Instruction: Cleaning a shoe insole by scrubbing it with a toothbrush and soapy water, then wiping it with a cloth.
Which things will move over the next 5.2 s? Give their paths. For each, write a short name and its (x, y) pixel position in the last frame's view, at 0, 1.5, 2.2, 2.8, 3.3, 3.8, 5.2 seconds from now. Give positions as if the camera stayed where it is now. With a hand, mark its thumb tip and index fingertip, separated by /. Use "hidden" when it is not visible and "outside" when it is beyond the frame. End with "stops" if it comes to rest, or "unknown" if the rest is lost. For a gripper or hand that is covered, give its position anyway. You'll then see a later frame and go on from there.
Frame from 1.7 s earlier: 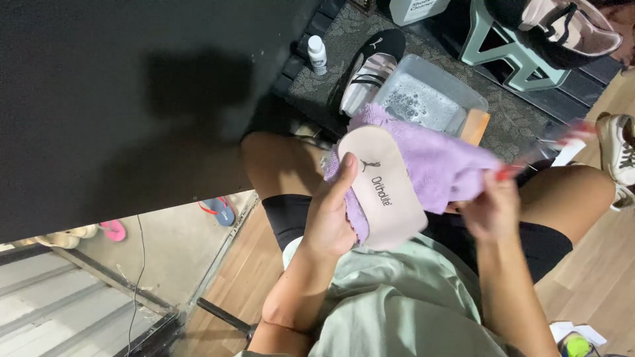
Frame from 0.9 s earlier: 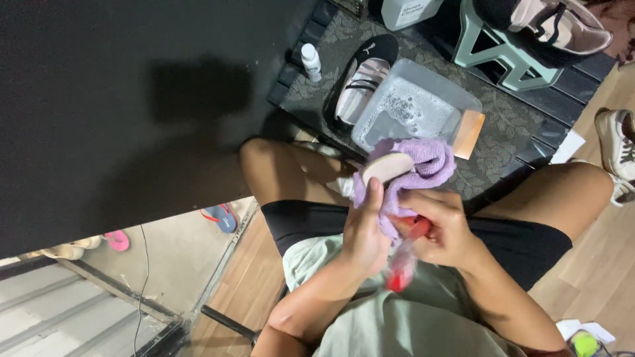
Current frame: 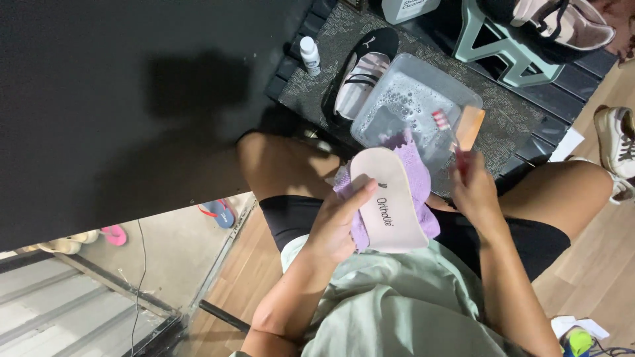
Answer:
pale pink shoe insole: (386, 203) (397, 197) (396, 200) (392, 195) (390, 180) (389, 181) (389, 185)
purple cloth: (409, 183) (412, 168) (414, 171) (411, 169) (389, 150) (397, 153) (382, 149)
red and clear toothbrush: (454, 147) (459, 144) (452, 157) (459, 151) (470, 168) (420, 188) (425, 187)
left hand: (377, 184)/(374, 190) (407, 207)/(399, 173) (403, 206)/(394, 174) (396, 189)/(387, 170) (367, 176)/(377, 162) (379, 173)/(363, 153) (381, 181)/(366, 161)
right hand: (452, 163)/(461, 161) (465, 162)/(470, 154) (459, 175)/(463, 174) (460, 171)/(466, 167) (483, 193)/(494, 182) (445, 196)/(440, 208) (448, 203)/(443, 202)

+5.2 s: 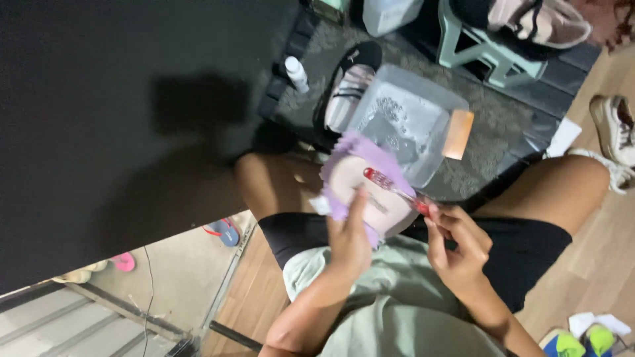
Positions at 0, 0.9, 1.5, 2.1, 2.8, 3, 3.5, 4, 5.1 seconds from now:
pale pink shoe insole: (375, 198) (388, 210) (377, 207) (382, 201) (377, 197) (380, 197) (383, 204) (385, 205) (369, 201)
purple cloth: (365, 164) (398, 182) (385, 173) (388, 170) (388, 168) (389, 166) (392, 171) (398, 176) (364, 159)
red and clear toothbrush: (409, 198) (402, 197) (407, 193) (402, 192) (395, 196) (398, 193) (410, 190) (438, 164) (422, 195)
left hand: (367, 195)/(351, 176) (390, 207)/(388, 186) (381, 195)/(375, 176) (390, 195)/(379, 176) (377, 189)/(371, 173) (381, 193)/(373, 175) (389, 198)/(386, 181) (377, 205)/(382, 187) (358, 189)/(350, 172)
right hand: (432, 213)/(427, 212) (425, 204)/(424, 208) (431, 199)/(429, 200) (424, 202)/(424, 207) (421, 203)/(419, 209) (423, 201)/(420, 207) (436, 199)/(435, 213) (460, 181)/(460, 193) (443, 210)/(442, 213)

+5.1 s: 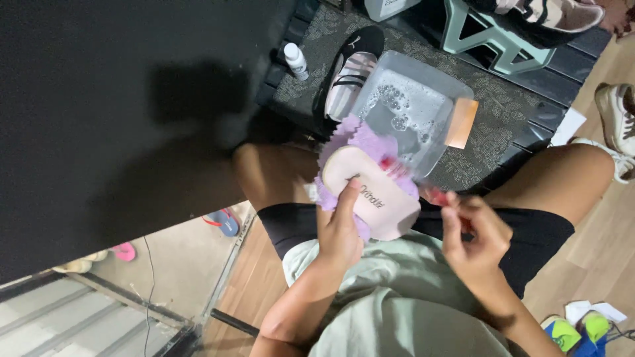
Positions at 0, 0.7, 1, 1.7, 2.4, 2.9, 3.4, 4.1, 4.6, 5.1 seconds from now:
pale pink shoe insole: (372, 194) (367, 199) (399, 176) hidden hidden (402, 221) (388, 208) (384, 198) (386, 201) (384, 194)
purple cloth: (367, 151) (416, 174) (412, 187) (412, 183) (406, 181) (450, 192) (412, 180) (405, 168) (409, 170) (397, 161)
red and clear toothbrush: (427, 188) (519, 156) (407, 220) (491, 167) (492, 177) (552, 143) (430, 148) (431, 142) (438, 154) (445, 165)
left hand: (361, 182)/(352, 164) (367, 192)/(361, 167) (402, 207)/(399, 179) (414, 219)/(408, 190) (402, 214)/(379, 173) (387, 225)/(394, 197) (377, 218)/(370, 187) (355, 191)/(368, 175) (352, 186)/(364, 176) (343, 184)/(364, 164)
right hand: (447, 204)/(446, 206) (480, 177)/(470, 173) (412, 230)/(412, 213) (426, 169)/(426, 184) (421, 161)/(418, 173) (495, 174)/(493, 168) (438, 162)/(436, 153) (439, 159)/(438, 148) (431, 194)/(443, 174) (450, 184)/(450, 173)

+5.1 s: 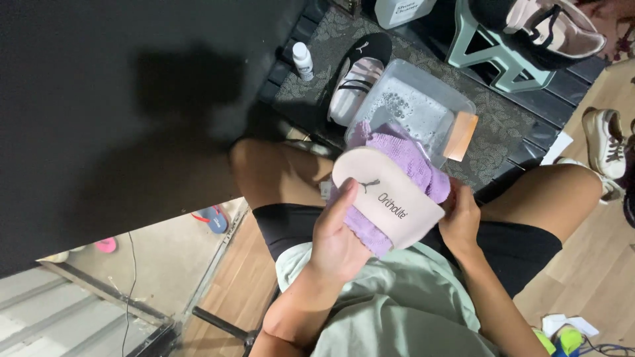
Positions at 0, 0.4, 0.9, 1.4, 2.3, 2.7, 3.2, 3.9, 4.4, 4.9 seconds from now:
pale pink shoe insole: (389, 198) (385, 200) (376, 193) (386, 196) (397, 207) (397, 210) (398, 212) (399, 215) (400, 213) (390, 212)
purple cloth: (405, 167) (400, 165) (386, 160) (396, 162) (410, 174) (411, 178) (412, 179) (411, 180) (412, 177) (412, 185)
red and clear toothbrush: (444, 175) (448, 184) (438, 207) (433, 206) (432, 213) (443, 208) (443, 216) (446, 219) (445, 224) (572, 162)
left hand: (349, 186)/(371, 167) (345, 187)/(366, 166) (343, 184)/(367, 160) (358, 193)/(382, 166) (366, 199)/(393, 186) (369, 200)/(396, 187) (368, 203)/(390, 190) (371, 207)/(391, 191) (375, 204)/(392, 190) (358, 201)/(378, 186)
right hand: (447, 194)/(448, 183) (447, 192)/(447, 184) (460, 222)/(474, 224) (452, 216)/(465, 218) (460, 214)/(476, 217) (475, 213)/(489, 209) (474, 214)/(484, 214) (478, 216)/(491, 218) (486, 214)/(498, 227) (570, 187)/(586, 176)

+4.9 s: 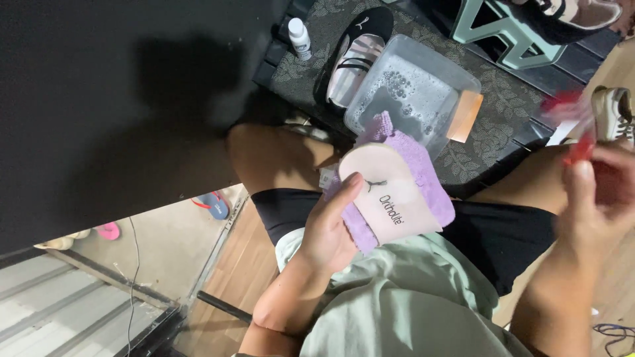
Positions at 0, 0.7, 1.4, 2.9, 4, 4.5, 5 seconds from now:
pale pink shoe insole: (389, 195) (400, 220) (396, 172) (391, 181) (382, 165) (403, 200) (385, 195)
purple cloth: (412, 167) (440, 200) (434, 182) (452, 169) (431, 174) (468, 176) (395, 160)
red and clear toothbrush: (580, 139) (404, 120) (411, 265) (554, 193) (390, 268) (567, 177) (416, 132)
left hand: (355, 185)/(376, 168) (361, 176)/(378, 176) (384, 215)/(389, 186) (365, 178)/(390, 163) (380, 185)/(399, 180) (367, 185)/(390, 171) (357, 191)/(377, 171)
right hand: (578, 166)/(594, 154) (452, 176)/(426, 162) (420, 247)/(434, 241) (477, 190)/(479, 191) (396, 226)/(403, 222) (537, 169)/(532, 179) (434, 149)/(431, 141)

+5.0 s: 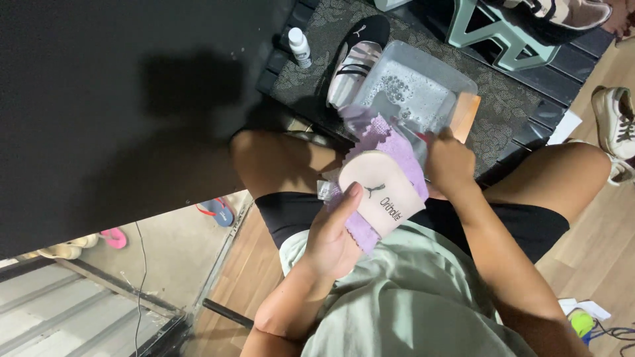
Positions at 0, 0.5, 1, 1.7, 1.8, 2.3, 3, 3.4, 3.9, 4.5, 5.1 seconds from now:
pale pink shoe insole: (383, 193) (390, 194) (391, 192) (403, 206) (403, 205) (412, 221) (395, 240) (407, 218) (409, 210) (407, 205) (408, 193)
purple cloth: (392, 159) (405, 162) (408, 162) (427, 178) (428, 175) (444, 196) (426, 238) (434, 190) (424, 176) (419, 166) (409, 154)
red and clear toothbrush: (415, 133) (428, 143) (443, 155) (439, 163) (434, 163) (445, 153) (444, 144) (458, 136) (508, 128) (439, 182) (433, 180)
left hand: (355, 190)/(375, 170) (356, 180)/(376, 162) (356, 167)/(378, 153) (369, 179)/(394, 171) (370, 178)/(394, 171) (384, 182)/(410, 179) (373, 199)/(398, 196) (371, 180)/(399, 177) (370, 180)/(398, 176) (373, 176)/(400, 168) (375, 184)/(404, 170)
right hand: (433, 149)/(429, 141) (427, 143)/(425, 149) (458, 167)/(457, 163) (450, 189)/(451, 167) (448, 179)/(453, 175) (454, 173)/(459, 163) (454, 165)/(459, 161) (462, 161)/(470, 149) (460, 177)/(469, 167) (470, 192)/(484, 187) (449, 199)/(462, 194)

